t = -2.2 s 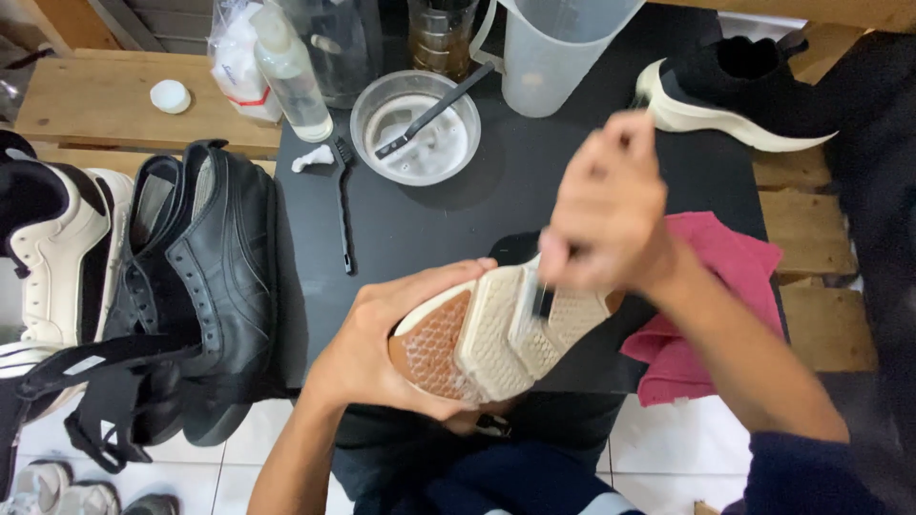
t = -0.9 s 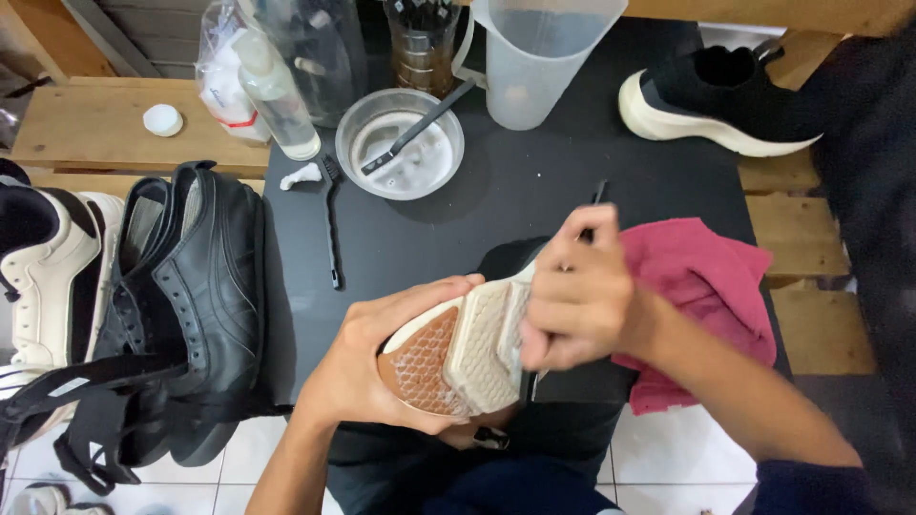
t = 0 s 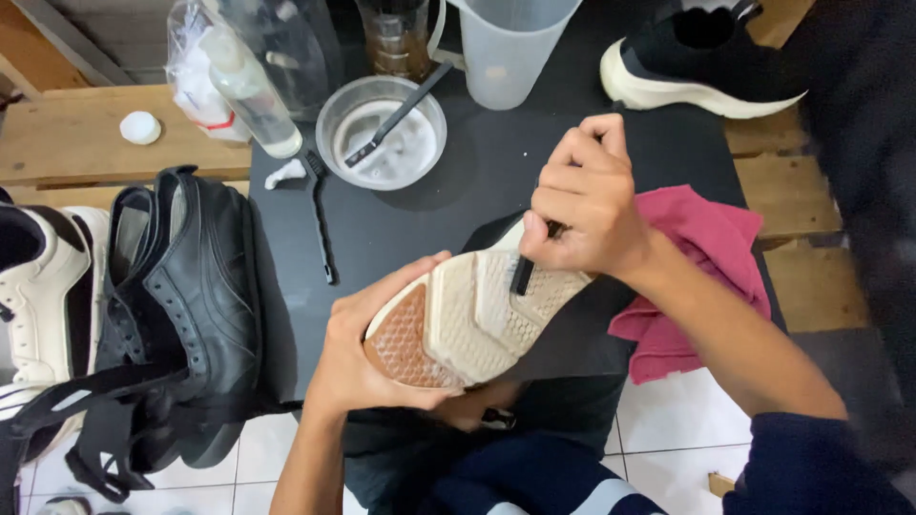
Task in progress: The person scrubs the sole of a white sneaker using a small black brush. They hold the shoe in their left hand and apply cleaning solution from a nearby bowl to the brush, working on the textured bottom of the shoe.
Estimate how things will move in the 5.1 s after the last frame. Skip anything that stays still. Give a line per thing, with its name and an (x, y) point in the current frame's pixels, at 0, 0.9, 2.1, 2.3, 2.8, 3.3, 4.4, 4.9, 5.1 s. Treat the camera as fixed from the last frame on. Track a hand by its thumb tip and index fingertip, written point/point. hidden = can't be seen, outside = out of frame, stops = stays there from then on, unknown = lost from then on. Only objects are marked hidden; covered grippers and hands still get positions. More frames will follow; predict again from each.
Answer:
sneaker with cream and brown sole: (479, 312) (475, 318) (476, 322) (477, 318) (493, 305) (494, 308) (515, 295) (509, 293) (507, 291)
small black scrubbing brush: (564, 207) (537, 245) (545, 256) (542, 264) (549, 274) (548, 270) (586, 267) (578, 273) (573, 283)
left hand: (464, 390)/(432, 265) (479, 395)/(438, 277) (479, 401)/(439, 283) (477, 403)/(437, 278) (511, 404)/(440, 293) (517, 406)/(444, 298) (539, 397)/(445, 313) (533, 395)/(437, 313) (532, 393)/(435, 306)
right hand: (539, 202)/(562, 220) (517, 247)/(530, 283) (518, 262)/(543, 282) (514, 271)/(539, 301) (527, 274)/(546, 301) (528, 273)/(542, 298) (556, 260)/(575, 289) stops

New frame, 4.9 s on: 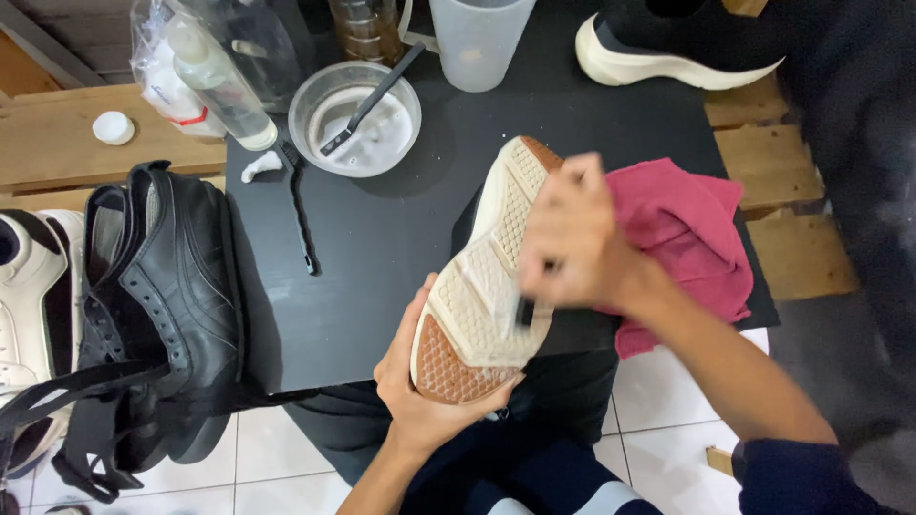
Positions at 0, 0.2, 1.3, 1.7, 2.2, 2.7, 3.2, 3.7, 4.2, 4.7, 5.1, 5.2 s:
sneaker with cream and brown sole: (490, 272) (487, 270) (510, 270) (510, 270) (507, 270) (487, 274) (445, 270) (456, 265) (482, 271) stops
small black scrubbing brush: (557, 246) (552, 257) (606, 246) (614, 273) (618, 280) (574, 211) (428, 101) (447, 80) (581, 220) (604, 241) (583, 271) (597, 246)
left hand: (518, 372)/(418, 294) (517, 371)/(415, 288) (541, 371)/(438, 305) (548, 367)/(439, 309) (541, 367)/(432, 307) (512, 385)/(398, 310) (456, 391)/(360, 304) (477, 379)/(368, 305) (518, 377)/(404, 317) (525, 378)/(412, 329) (518, 379)/(403, 327) (515, 379)/(401, 324)
right hand: (535, 242)/(550, 265) (532, 240)/(549, 262) (594, 227)/(598, 256) (589, 255)/(592, 283) (599, 258)/(611, 293) (533, 196)/(569, 229) (394, 125)/(397, 122) (399, 78)/(402, 62) (567, 214)/(584, 239) (580, 219)/(601, 250) (566, 244)/(584, 276) (579, 227)/(596, 258)

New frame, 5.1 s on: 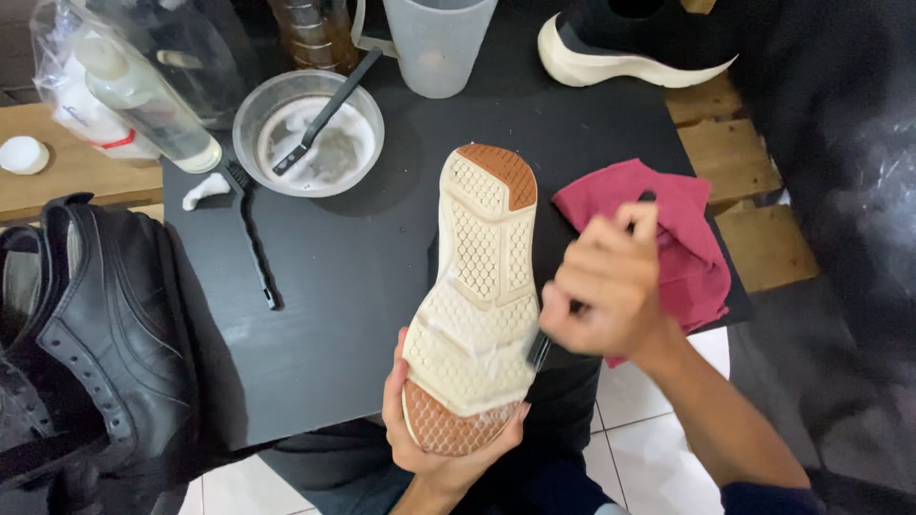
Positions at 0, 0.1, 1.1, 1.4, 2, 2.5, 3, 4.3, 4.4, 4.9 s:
sneaker with cream and brown sole: (477, 298) (477, 294) (478, 296) (479, 295) (478, 293) (479, 291) (477, 291) (490, 297) (492, 293) (491, 312)
small black scrubbing brush: (588, 283) (598, 256) (588, 256) (570, 279) (570, 258) (554, 258) (551, 265) (589, 309) (615, 289) (528, 257)
right hand: (568, 256)/(590, 288) (578, 237)/(598, 268) (566, 234)/(588, 268) (534, 266)/(559, 297) (540, 242)/(550, 280) (517, 245)/(534, 285) (518, 252)/(524, 293) (556, 284)/(568, 326) (599, 261)/(615, 309) (491, 249)/(522, 288)

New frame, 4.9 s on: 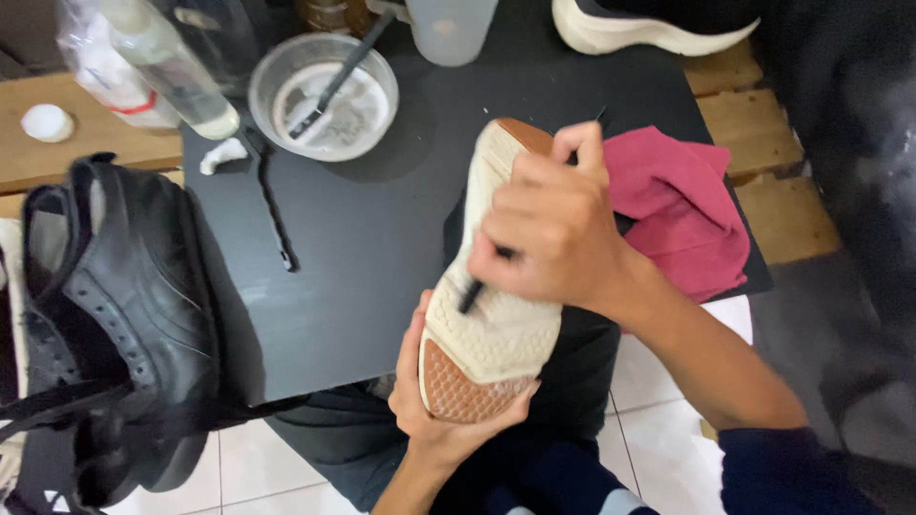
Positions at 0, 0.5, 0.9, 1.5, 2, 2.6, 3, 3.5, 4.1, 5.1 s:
sneaker with cream and brown sole: (494, 279) (494, 291) (477, 281) (467, 279) (461, 281) (457, 280) (455, 276) (463, 251) (478, 260) (439, 278)
small black scrubbing brush: (528, 217) (496, 175) (462, 200) (484, 128) (479, 140) (481, 211) (507, 192) (601, 209) (587, 228) (484, 130)
left hand: (535, 379)/(412, 317) (507, 400)/(414, 299) (459, 392)/(406, 266) (447, 382)/(400, 246) (445, 379)/(398, 243) (448, 384)/(402, 244) (455, 371)/(398, 238) (486, 363)/(370, 272) (508, 381)/(396, 299) (423, 388)/(368, 253)
right hand: (492, 209)/(521, 248) (459, 177)/(501, 199) (436, 215)/(473, 229) (444, 143)/(487, 156) (436, 152)/(486, 163) (454, 230)/(496, 245) (482, 212)/(520, 233) (571, 186)/(592, 222) (564, 212)/(586, 248) (445, 150)/(485, 157)

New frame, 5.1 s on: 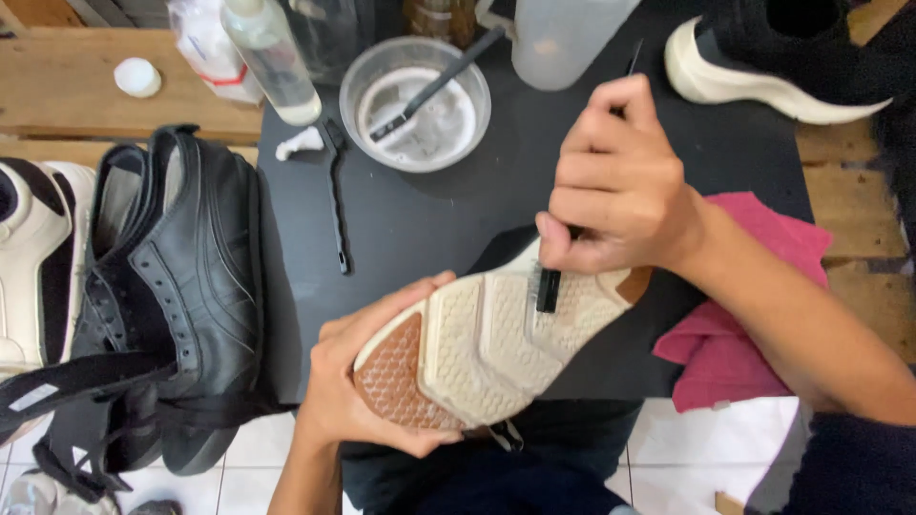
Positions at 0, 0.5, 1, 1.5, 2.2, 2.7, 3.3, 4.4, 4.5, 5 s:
small black scrubbing brush: (587, 186) (604, 178) (609, 184) (608, 202) (607, 185) (589, 214) (600, 187) (568, 245) (587, 207) (591, 183)
right hand: (539, 200)/(579, 213) (552, 189)/(599, 210) (565, 192)/(599, 214) (562, 209)/(597, 236) (563, 195)/(599, 229) (531, 242)/(579, 263) (546, 216)/(594, 240) (527, 272)/(567, 290) (536, 236)/(579, 257) (546, 196)/(585, 218)

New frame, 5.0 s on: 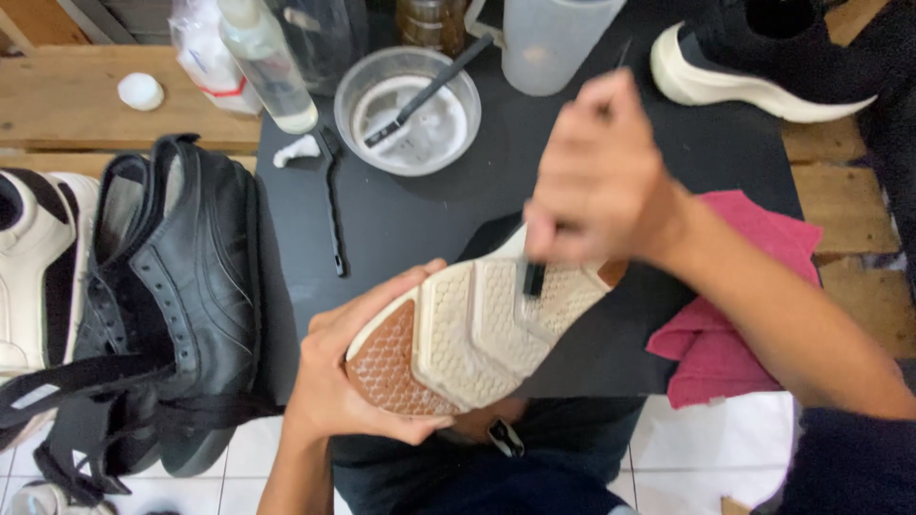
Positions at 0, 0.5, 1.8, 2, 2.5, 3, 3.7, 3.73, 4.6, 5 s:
sneaker with cream and brown sole: (484, 322) (483, 317) (533, 308) (545, 313) (541, 311) (533, 311) (531, 305) (530, 302) (516, 302) (508, 302)
small black scrubbing brush: (574, 176) (578, 173) (625, 313) (670, 309) (673, 309) (649, 319) (628, 313) (641, 307) (655, 301) (653, 282)
left hand: (454, 425)/(422, 278) (455, 420)/(420, 274) (565, 432)/(457, 365) (577, 433)/(477, 375) (571, 433)/(464, 382) (564, 433)/(452, 376) (561, 421)/(450, 361) (558, 422)/(445, 359) (536, 438)/(433, 337) (530, 414)/(413, 349)
right hand: (531, 189)/(570, 210) (537, 179)/(569, 204) (591, 285)/(611, 324) (641, 281)/(640, 316) (659, 286)/(674, 333) (623, 290)/(637, 332) (606, 288)/(600, 320) (619, 286)/(621, 322) (638, 277)/(654, 320) (632, 256)/(647, 302)

